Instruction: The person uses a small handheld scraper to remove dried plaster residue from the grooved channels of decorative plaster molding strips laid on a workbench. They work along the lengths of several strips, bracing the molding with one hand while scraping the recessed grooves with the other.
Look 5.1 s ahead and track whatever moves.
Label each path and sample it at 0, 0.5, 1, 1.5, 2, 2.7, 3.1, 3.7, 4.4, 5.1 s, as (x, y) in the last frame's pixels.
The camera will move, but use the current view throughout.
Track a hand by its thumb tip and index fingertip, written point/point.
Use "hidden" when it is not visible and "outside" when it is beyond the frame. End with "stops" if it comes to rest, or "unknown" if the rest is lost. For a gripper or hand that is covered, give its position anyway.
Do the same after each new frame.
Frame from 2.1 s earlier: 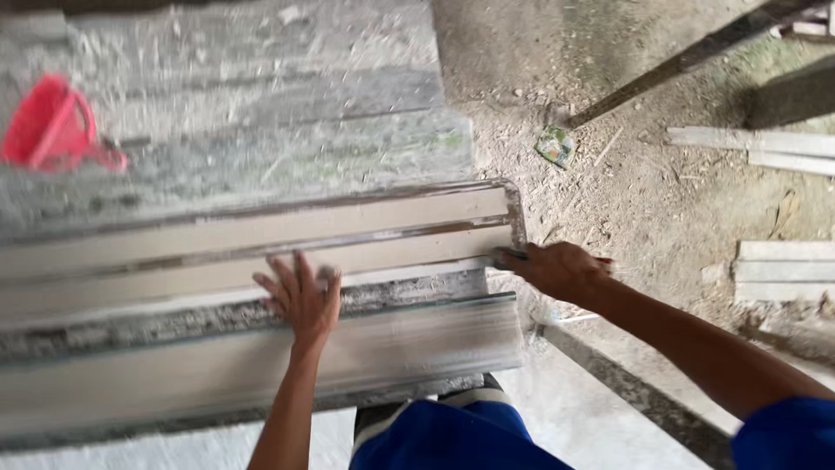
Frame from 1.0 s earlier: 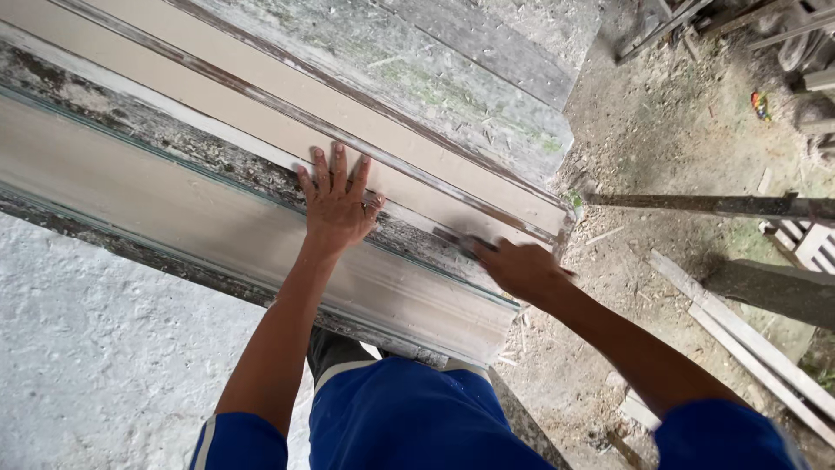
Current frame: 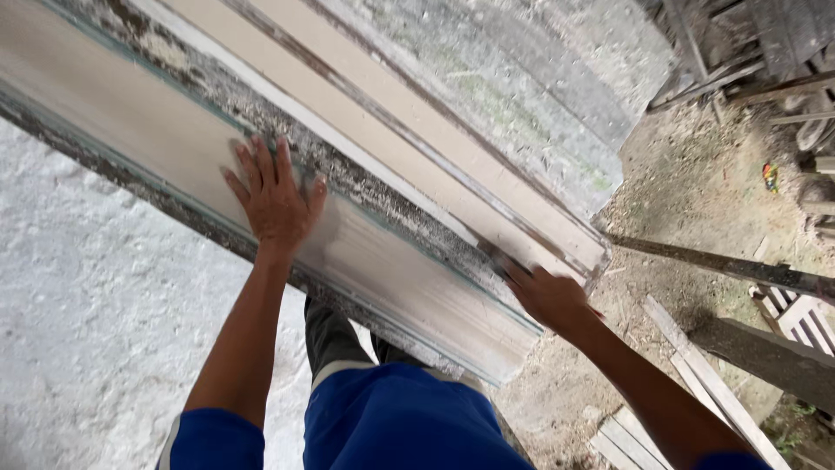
small scraper with red-tipped handle: (513, 268) (494, 253) (485, 247) (472, 241) (430, 200) (335, 132) (350, 154) (264, 68) (312, 118) (245, 71)
left hand: (317, 175)/(277, 139) (318, 176)/(276, 141) (320, 177)/(280, 142) (318, 176)/(280, 142) (323, 183)/(289, 149) (191, 95)/(133, 66) (191, 92)/(138, 66) (186, 91)/(140, 65) (184, 87)/(139, 62) outside
right hand: (512, 285)/(505, 256) (482, 263)/(482, 237) (474, 258)/(469, 229) (461, 254)/(457, 226) (414, 214)/(414, 189) (336, 152)/(342, 134) (340, 172)/(348, 153) (264, 94)/(277, 78) (295, 127)/(308, 111) (232, 81)/(250, 66)

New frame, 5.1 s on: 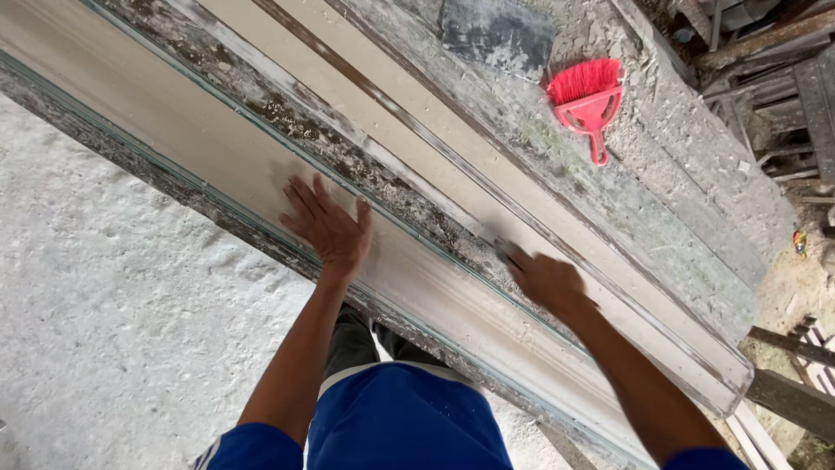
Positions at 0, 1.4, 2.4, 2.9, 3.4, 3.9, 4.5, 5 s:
small scraper with red-tipped handle: (513, 256) (511, 253) (477, 225) (451, 208) (440, 203) (355, 135) (356, 142) (320, 108)
left hand: (365, 201)/(317, 180) (361, 193)/(320, 175) (364, 198)/(326, 177) (299, 158)/(248, 133) (253, 116)/(198, 96) (250, 117)/(200, 97) (240, 120)/(196, 102) (150, 51)/(86, 26)
right hand: (510, 268)/(509, 247) (498, 260)/(494, 234) (466, 234)/(464, 211) (442, 221)/(444, 199) (425, 212)/(424, 185) (353, 153)/(354, 132) (349, 157)/(353, 135) (319, 126)/(322, 106)

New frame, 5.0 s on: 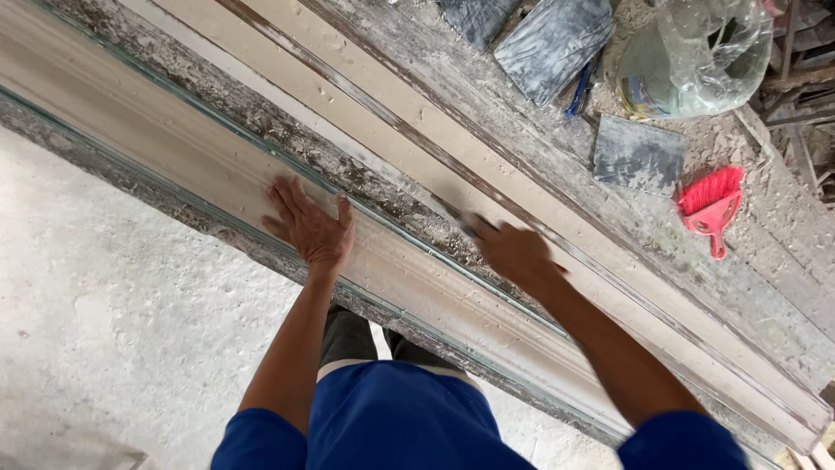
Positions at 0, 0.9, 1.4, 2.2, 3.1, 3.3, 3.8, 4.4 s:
small scraper with red-tipped handle: (479, 227) (431, 195) (462, 221) (382, 164) (436, 202) (438, 206) (414, 187) (403, 175)
left hand: (342, 194)/(290, 177) (340, 191)/(293, 176) (348, 194)/(300, 178) (236, 125)/(181, 109) (234, 122)/(180, 105) (232, 119)/(179, 102) stops
right hand: (482, 246)/(477, 222) (437, 212)/(435, 195) (461, 239)/(460, 217) (388, 187)/(391, 164) (432, 218)/(437, 206) (425, 212)/(433, 196) (398, 192)/(400, 167) (386, 182)/(392, 159)

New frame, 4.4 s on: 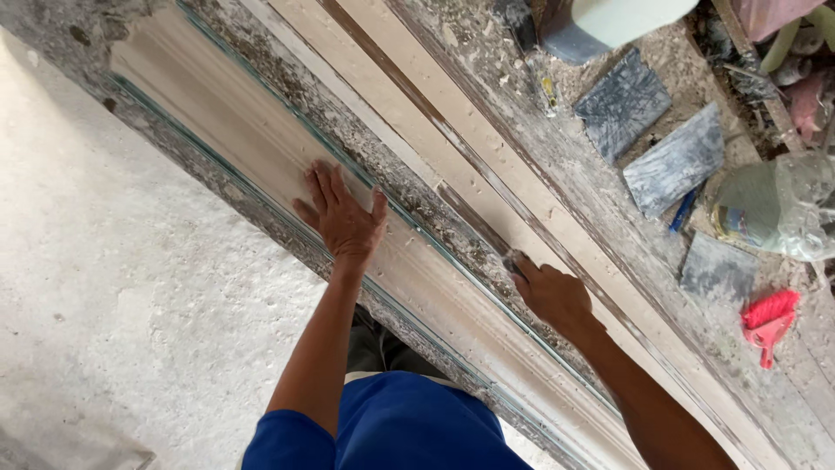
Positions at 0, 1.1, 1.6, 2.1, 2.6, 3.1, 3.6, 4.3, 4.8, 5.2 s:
small scraper with red-tipped handle: (518, 265) (472, 229) (431, 193) (424, 174) (388, 136) (353, 100) (321, 63) (361, 123) (327, 85) (272, 37)
left hand: (377, 187)/(333, 165) (321, 154)/(273, 129) (266, 91)/(211, 62) (270, 93)/(219, 64) (270, 89)/(223, 63) (269, 83)/(224, 59) (269, 84)/(222, 58) (268, 101)/(229, 70) outside outside
right hand: (503, 269)/(506, 246) (457, 233)/(463, 212) (421, 205)/(429, 184) (414, 182)/(420, 162) (381, 147)/(385, 126) (355, 119)/(360, 100) (322, 79)/(332, 70) (348, 133)/(362, 120) (316, 94)/(328, 79) (270, 58)/(288, 54)

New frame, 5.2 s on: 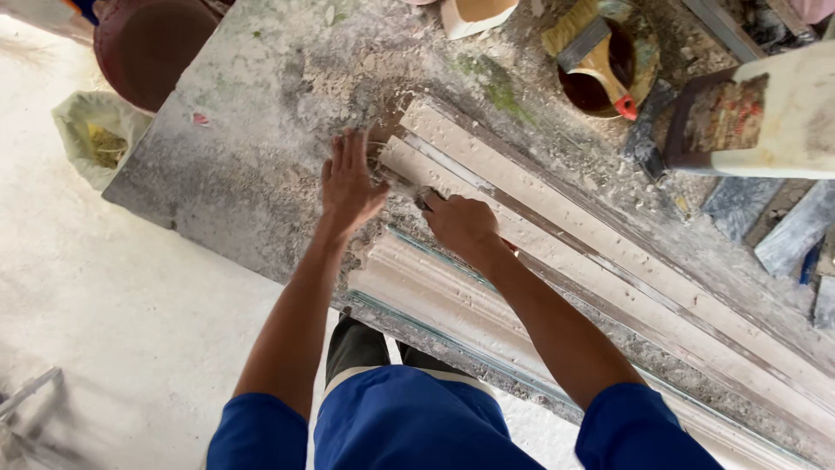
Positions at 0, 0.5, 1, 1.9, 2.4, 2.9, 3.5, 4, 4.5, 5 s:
small scraper with red-tipped handle: (429, 201) (404, 180) (437, 206) (419, 205) (394, 192) (395, 212) (387, 203) (509, 361) (425, 370) outside
left hand: (391, 180)/(361, 129) (361, 171)/(354, 134) (357, 162)/(349, 129) (363, 170)/(359, 141) (383, 166)/(373, 166) (391, 165)/(381, 162) (400, 183)/(390, 161) (334, 184)/(329, 183) (338, 256)/(324, 258) (529, 429)/(517, 414)
right hand: (435, 222)/(440, 208) (411, 204)/(415, 190) (440, 225)/(444, 223) (417, 224)/(418, 200) (404, 215)/(401, 194) (381, 215)/(382, 191) (377, 221)/(382, 207) (495, 357)/(513, 344) (411, 385)/(436, 368) outside

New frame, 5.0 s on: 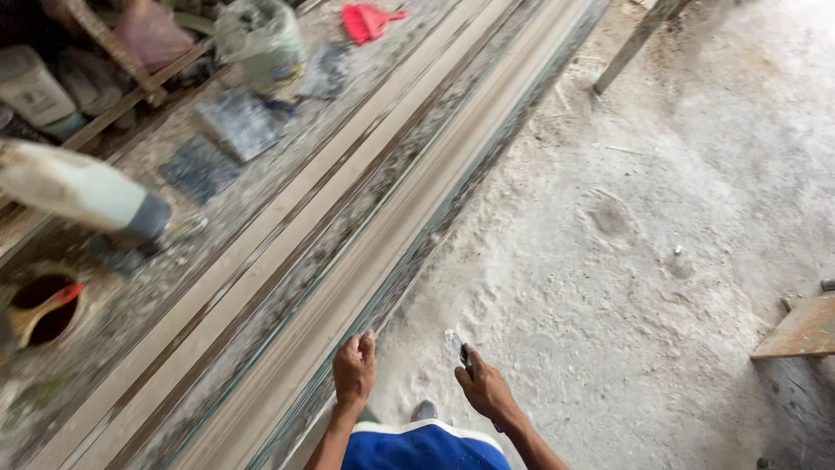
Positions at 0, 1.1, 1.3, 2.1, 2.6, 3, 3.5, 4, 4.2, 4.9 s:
small scraper with red-tipped handle: (465, 355) (522, 82) (537, 40) outside outside outside outside outside outside outside
left hand: (369, 337)/(365, 343) (477, 85)/(462, 86) (489, 48)/(472, 50) (510, 14)/(466, 30) (510, 22)/(468, 39) (513, 14)/(471, 33) (510, 23)/(469, 43) (510, 22)/(468, 40) (509, 31)/(469, 48) (512, 18)/(468, 35)
right hand: (458, 369)/(468, 341) (525, 84)/(526, 83) (537, 40)/(536, 40) outside outside outside outside outside outside outside

